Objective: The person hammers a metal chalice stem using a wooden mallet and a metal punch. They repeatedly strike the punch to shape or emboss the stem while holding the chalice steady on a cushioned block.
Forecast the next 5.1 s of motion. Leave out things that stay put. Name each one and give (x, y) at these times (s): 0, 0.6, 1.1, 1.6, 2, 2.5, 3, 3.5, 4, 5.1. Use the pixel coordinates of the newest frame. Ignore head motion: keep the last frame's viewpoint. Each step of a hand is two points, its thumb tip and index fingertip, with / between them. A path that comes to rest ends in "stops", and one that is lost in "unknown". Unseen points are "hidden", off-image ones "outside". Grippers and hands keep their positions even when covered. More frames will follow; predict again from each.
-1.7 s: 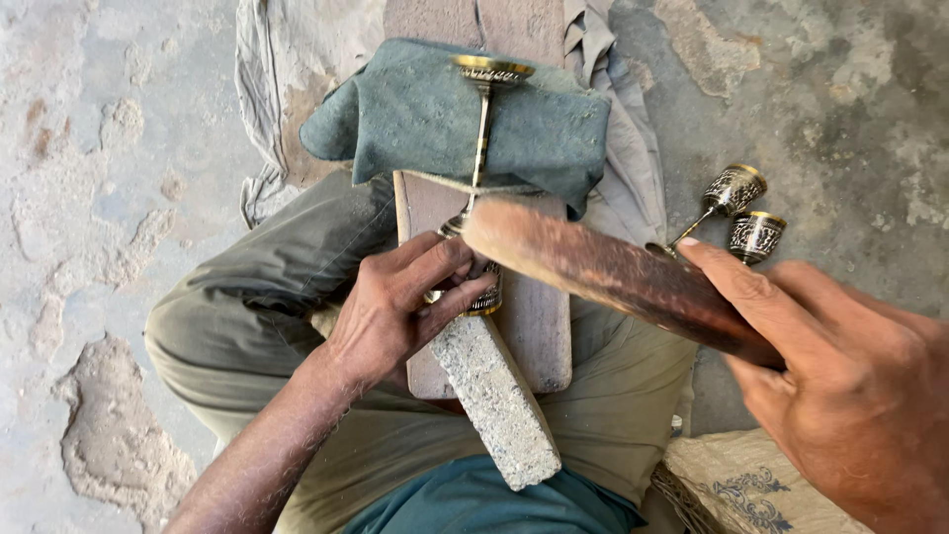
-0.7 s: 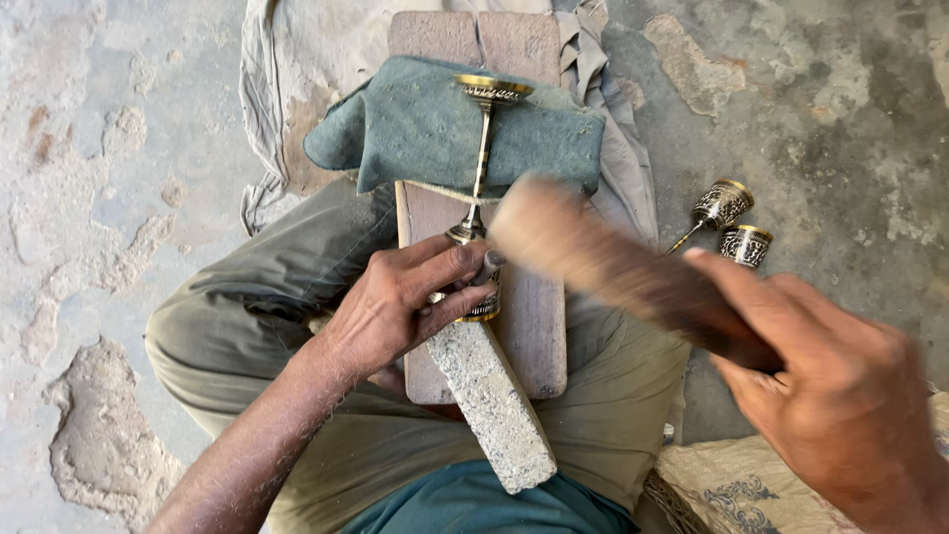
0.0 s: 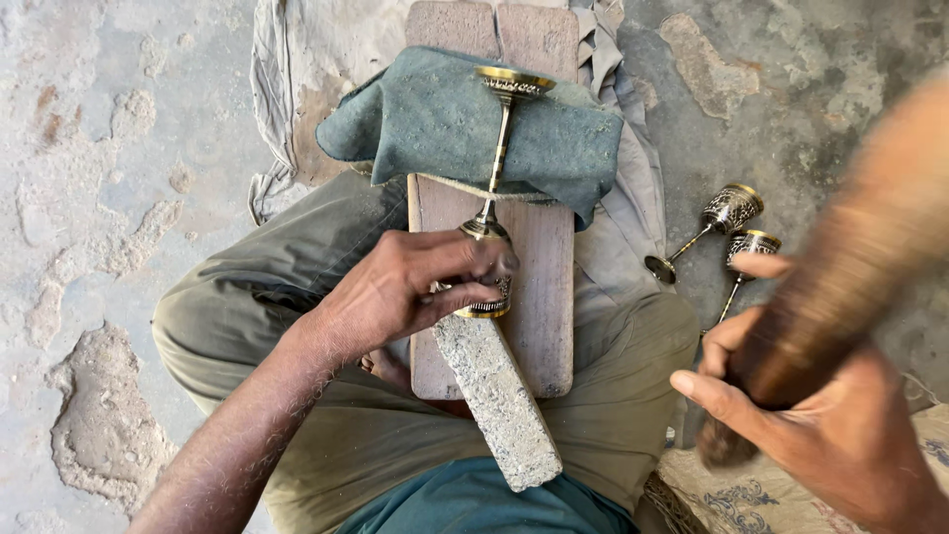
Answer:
wooden mallet stick: (833, 282) (726, 335) (704, 351) (756, 295) (619, 268) (531, 286) (719, 202) (690, 257) (654, 266) (612, 316)
small metal punch: (494, 270) (506, 282) (505, 280) (450, 262) (437, 267) (443, 259) (450, 250) (484, 241) (482, 256) (256, 316)
left hand: (490, 305)/(503, 252) (491, 310)/(518, 265) (490, 307)/(515, 267) (480, 295)/(457, 263) (470, 293)/(441, 270) (457, 304)/(441, 279) (480, 278)/(465, 252) (494, 278)/(478, 230) (490, 285)/(484, 240) (251, 341)/(244, 314)
right hand: (698, 378)/(740, 299) (685, 416)/(734, 359) (661, 406)/(706, 363) (671, 392)/(688, 354) (694, 331)/(687, 218) (661, 317)/(632, 224) (725, 311)/(759, 208) (718, 327)/(739, 224) (713, 316)/(698, 221) (589, 330)/(600, 313)

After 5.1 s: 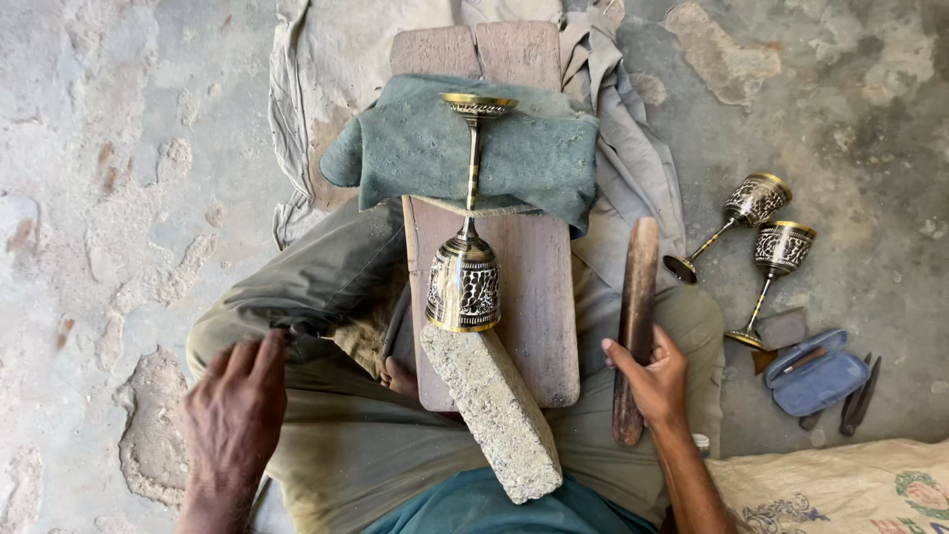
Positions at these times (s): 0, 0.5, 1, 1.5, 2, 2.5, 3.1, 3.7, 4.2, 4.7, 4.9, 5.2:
wooden mallet stick: (636, 329) (616, 312) (672, 262) (642, 263) (671, 219) (623, 206) (609, 173) (598, 170) (786, 102) (710, 176) (684, 214) (810, 151)
small metal punch: (282, 329) (453, 227) (532, 226) (532, 229) (445, 238) (454, 229) (459, 230) (462, 227) (462, 229) (483, 222) (493, 217) (499, 224)
left hand: (277, 352)/(271, 327) (473, 262)/(460, 247) (526, 257)/(539, 208) (526, 254)/(541, 212) (474, 259)/(436, 250) (477, 261)/(453, 218) (479, 261)/(458, 222) (479, 254)/(463, 225) (480, 256)/(459, 220) (489, 263)/(486, 213) (496, 258)/(502, 202) (497, 262)/(506, 208)
right hand: (610, 343)/(623, 326) (590, 327)/(608, 301) (637, 314)/(654, 296) (659, 300)/(659, 260) (700, 292)/(713, 229) (711, 260)/(695, 181) (693, 248)/(680, 188) (697, 261)/(681, 189) (697, 198)/(716, 147) (687, 256)/(703, 215) (705, 276)/(719, 228) (704, 270)/(714, 233)

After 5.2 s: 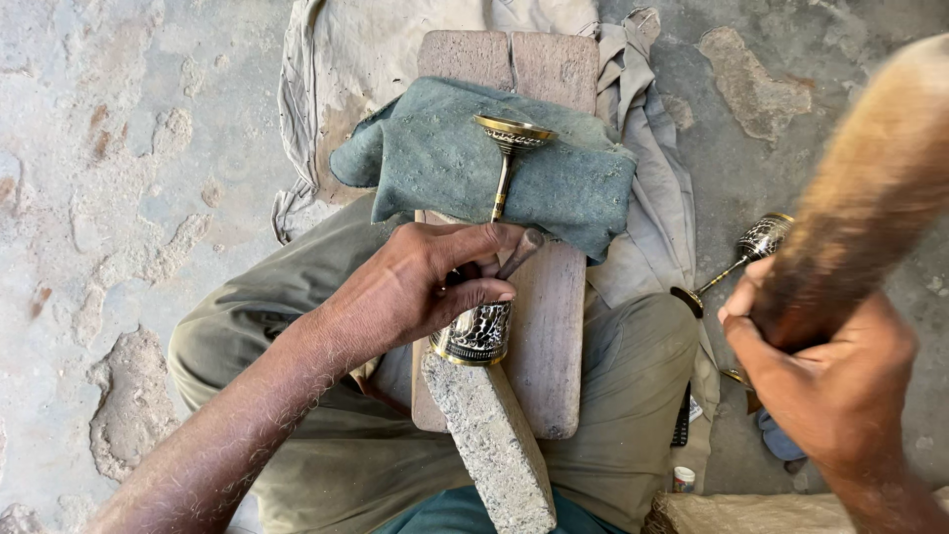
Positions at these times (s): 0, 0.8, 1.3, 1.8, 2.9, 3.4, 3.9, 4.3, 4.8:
wooden mallet stick: (853, 208) (816, 229) (639, 268) (613, 242) (601, 230) (640, 269) outside (655, 270) (878, 311)
small metal punch: (516, 258) (447, 269) (454, 286) (457, 276) (464, 277) (469, 282) (475, 271) (375, 269) (507, 296)
left hand: (511, 299)/(524, 241) (482, 299)/(447, 279) (489, 299)/(447, 271) (491, 297)/(458, 255) (486, 297)/(463, 264) (490, 296)/(465, 256) (494, 298)/(475, 259) (416, 288)/(387, 272) (506, 330)/(507, 277)
right hand: (726, 319)/(740, 282) (744, 326)/(775, 293) (769, 322)/(754, 242) (727, 303)/(738, 218) (734, 300)/(727, 249) (733, 308)/(740, 239) (739, 271)/(771, 229) (616, 335)/(630, 304) (707, 410)/(734, 342)

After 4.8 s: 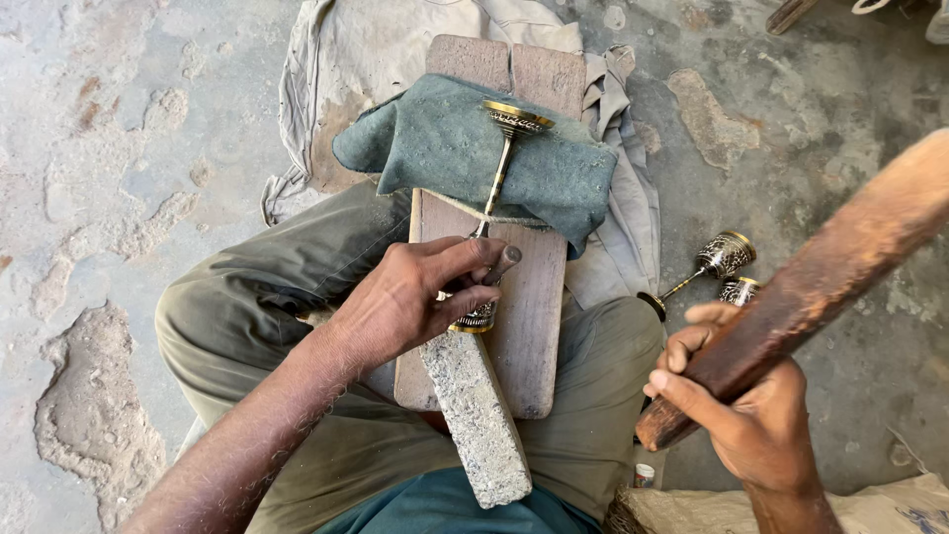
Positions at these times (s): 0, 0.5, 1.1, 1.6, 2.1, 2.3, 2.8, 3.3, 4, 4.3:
wooden mallet stick: (801, 297) (702, 261) (666, 296) (704, 269) (659, 302) (781, 286) (632, 324) (684, 288) (685, 244) (638, 272)
small metal punch: (498, 268) (499, 271) (504, 272) (509, 273) (507, 276) (506, 282) (521, 289) (486, 250) (497, 257) (498, 258)
left hand: (495, 300)/(499, 251) (491, 303)/(502, 256) (494, 298)/(511, 251) (494, 300)/(512, 255) (495, 300)/(512, 257) (497, 305)/(513, 264) (510, 309)/(538, 274) (497, 287)/(475, 259) (493, 288)/(495, 242) (496, 285)/(502, 237)
right hand: (664, 384)/(689, 324) (683, 333)/(705, 302) (698, 357)/(714, 298) (709, 350)/(724, 302) (704, 358)/(710, 310) (697, 341)/(720, 319) (653, 388)/(664, 355) (703, 353)/(728, 301) (706, 331)/(714, 276) (694, 321)/(704, 280)

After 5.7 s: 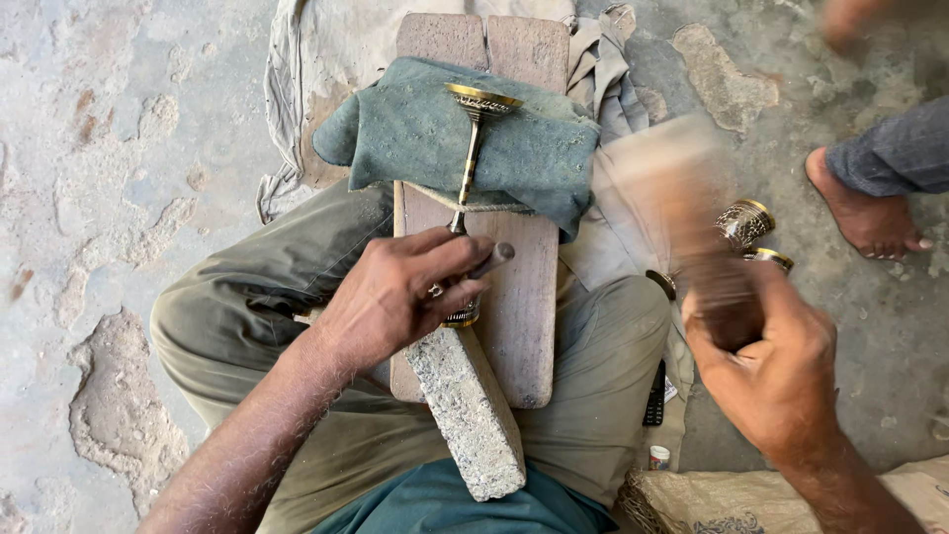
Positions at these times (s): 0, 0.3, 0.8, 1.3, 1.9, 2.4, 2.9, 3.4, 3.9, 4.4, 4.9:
wooden mallet stick: (694, 245) (816, 208) (643, 252) (661, 243) (635, 226) (621, 241) (646, 218) (682, 181) (655, 274) (662, 260) (652, 344)
small metal punch: (488, 263) (497, 255) (445, 232) (457, 240) (458, 244) (459, 246) (465, 244) (470, 244) (469, 254) (489, 244) (266, 321)
left hand: (480, 290)/(486, 252) (483, 289)/(493, 246) (467, 265)/(432, 252) (473, 266)/(457, 226) (471, 268)/(463, 229) (471, 268)/(463, 232) (473, 267)/(468, 228) (476, 267)/(473, 227) (481, 269)/(472, 238) (483, 271)/(486, 230) (266, 348)/(257, 323)
right hand: (689, 304)/(715, 268) (692, 313)/(712, 290) (569, 323)/(591, 302) (724, 287)/(713, 224) (706, 301)/(712, 233) (700, 292)/(695, 234) (700, 284)/(712, 225) (709, 272)/(727, 232) (710, 310)/(702, 263) (725, 311)/(724, 266) (545, 346)/(560, 344)

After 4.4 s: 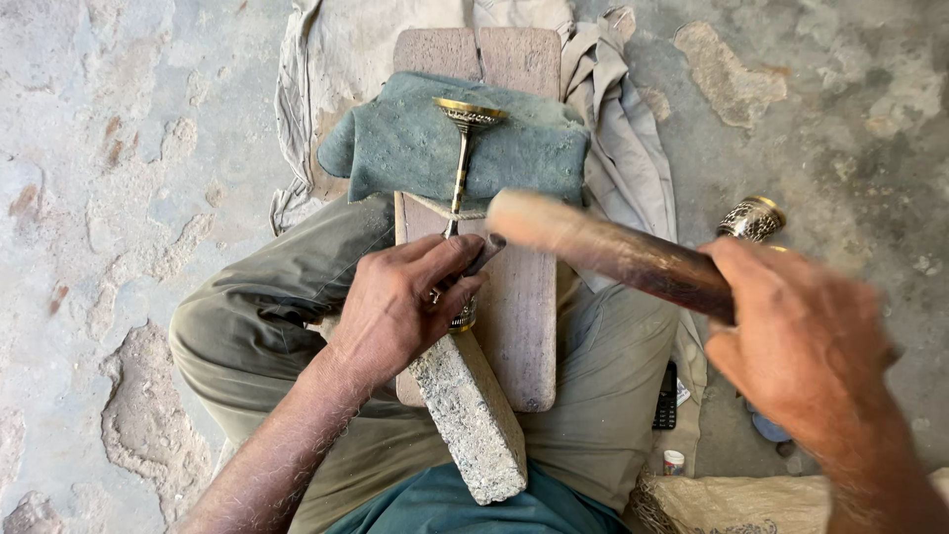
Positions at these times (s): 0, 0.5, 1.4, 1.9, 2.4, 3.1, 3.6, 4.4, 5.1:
wooden mallet stick: (660, 270) (653, 355) (735, 373) (602, 330) (437, 293) (552, 295) (665, 180) (741, 316) (659, 350)
small metal punch: (482, 257) (280, 335) (480, 293) (406, 297) (408, 303) (410, 310) (442, 278) (485, 298) (477, 296)
left hand: (477, 283)/(479, 243) (279, 361)/(271, 337) (468, 324)/(483, 276) (438, 315)/(405, 282) (443, 313)/(410, 295) (449, 306)/(426, 283) (457, 312)/(436, 280) (473, 328)/(486, 276) (470, 320)/(482, 272)
right hand: (725, 320)/(722, 275) (547, 358)/(561, 355) (616, 420)/(640, 393) (644, 380)/(645, 259) (554, 315)/(475, 214) (631, 327)/(589, 213) (645, 307)/(652, 232) (660, 436)/(691, 374) (702, 432)/(733, 383)

